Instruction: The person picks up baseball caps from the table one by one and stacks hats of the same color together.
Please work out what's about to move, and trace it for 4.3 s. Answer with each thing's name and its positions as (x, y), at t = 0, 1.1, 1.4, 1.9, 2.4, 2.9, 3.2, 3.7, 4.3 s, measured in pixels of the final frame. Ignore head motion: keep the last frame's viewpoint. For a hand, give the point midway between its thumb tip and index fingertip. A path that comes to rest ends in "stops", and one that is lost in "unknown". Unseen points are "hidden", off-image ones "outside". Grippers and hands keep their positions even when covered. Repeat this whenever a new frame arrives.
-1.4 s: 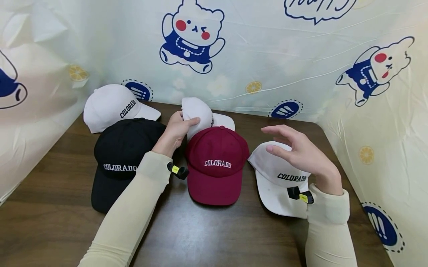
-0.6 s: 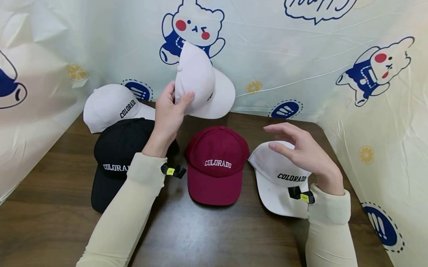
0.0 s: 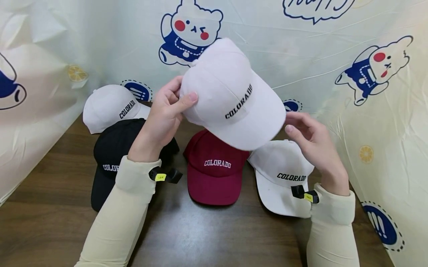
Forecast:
white Colorado baseball cap: (232, 95) (245, 166) (255, 166) (280, 168) (287, 174) (290, 176) (288, 176) stops
left hand: (190, 86) (230, 137) (234, 140) (256, 140) (270, 148) (272, 150) (271, 150) (266, 155) (266, 155)
right hand: (279, 123) (270, 143) (278, 143) (303, 144) (313, 153) (311, 155) (310, 156) (306, 156) (306, 153)

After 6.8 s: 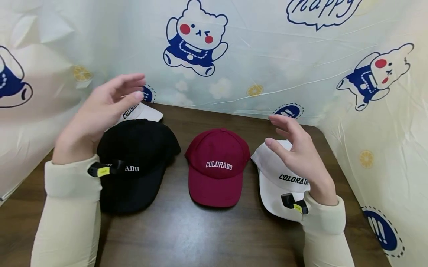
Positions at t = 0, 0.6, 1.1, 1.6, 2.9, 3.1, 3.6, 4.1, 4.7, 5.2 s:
white Colorado baseball cap: (134, 112) (134, 112) (134, 112) hidden hidden (86, 71) (111, 72) (157, 94) (200, 132) (213, 159)
left hand: (135, 85) (87, 89) (77, 100) unknown
right hand: (262, 130) (242, 135) (228, 140) (221, 145) (223, 145) (225, 143) (232, 139) (236, 136) (238, 134) (240, 135)

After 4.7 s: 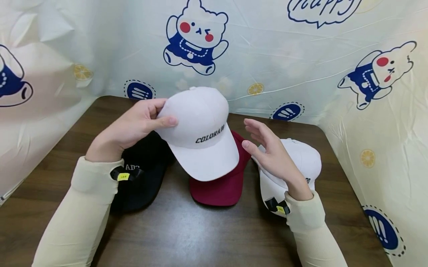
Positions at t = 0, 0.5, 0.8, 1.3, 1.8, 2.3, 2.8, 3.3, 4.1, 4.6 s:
white Colorado baseball cap: (200, 131) (214, 157) (221, 165) (250, 164) (281, 171) (294, 175) (294, 175) (294, 173) (293, 168) (293, 168)
left hand: (173, 113) (190, 137) (196, 140) (224, 135) (257, 140) (271, 149) (271, 149) (269, 150) (270, 157) (271, 158)
right hand: (239, 133) (240, 134) (244, 139) (274, 144) (304, 152) (316, 158) (315, 159) (314, 160) (312, 156) (312, 155)

